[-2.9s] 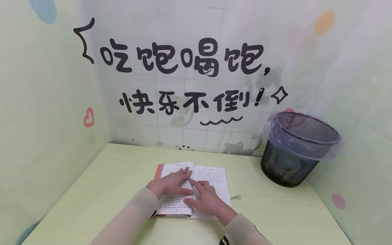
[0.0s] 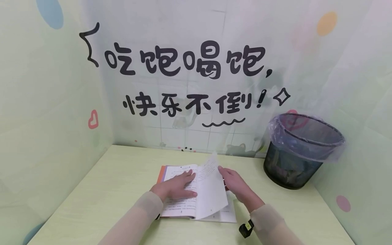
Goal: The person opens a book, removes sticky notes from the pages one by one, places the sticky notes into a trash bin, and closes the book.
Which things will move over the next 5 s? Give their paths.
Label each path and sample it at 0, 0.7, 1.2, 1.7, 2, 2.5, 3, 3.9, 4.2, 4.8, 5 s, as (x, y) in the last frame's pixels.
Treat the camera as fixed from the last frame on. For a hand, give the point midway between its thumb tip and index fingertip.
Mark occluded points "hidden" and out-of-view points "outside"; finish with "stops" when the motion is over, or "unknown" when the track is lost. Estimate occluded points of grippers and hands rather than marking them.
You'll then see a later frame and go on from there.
left hand: (191, 183) (189, 183) (177, 183) (154, 182) (157, 168) (189, 179) (190, 182) unknown

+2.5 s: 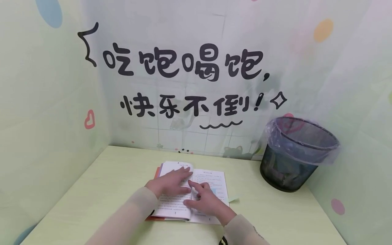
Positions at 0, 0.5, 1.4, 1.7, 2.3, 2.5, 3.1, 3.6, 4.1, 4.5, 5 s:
blue square sticky note: (213, 193) (213, 193) (213, 193) (208, 196) (208, 196) (208, 196) (209, 197) (218, 177) (251, 139) (286, 122) (299, 136)
right hand: (181, 190) (182, 191) (212, 185) (209, 189) (210, 190) (209, 191) (215, 193) (225, 178) (260, 141) (295, 127) (311, 131)

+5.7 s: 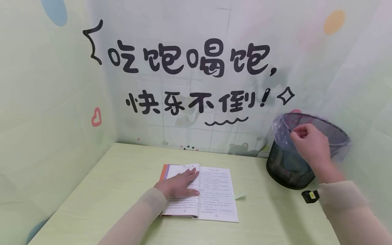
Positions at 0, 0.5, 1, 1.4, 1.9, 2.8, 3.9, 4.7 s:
pale green sticky note: (240, 196) (240, 196) (240, 196) (240, 196) (240, 196) (247, 177) (303, 123) hidden
right hand: (288, 133) (256, 157) (238, 185) (239, 196) (239, 196) (245, 181) (300, 131) (298, 135)

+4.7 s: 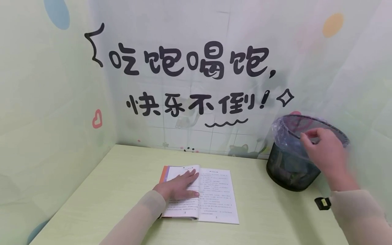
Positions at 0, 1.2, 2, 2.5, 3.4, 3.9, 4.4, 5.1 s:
orange paperback book: (199, 195) (182, 189) (171, 190) (171, 190) (171, 191) (178, 191) (196, 195) (210, 198)
left hand: (194, 183) (167, 179) (138, 171) (145, 171) (153, 183) (160, 187) (176, 192) (187, 195)
right hand: (297, 136) (261, 177) (248, 184) (241, 186) (240, 189) (237, 190) (230, 194) (224, 194)

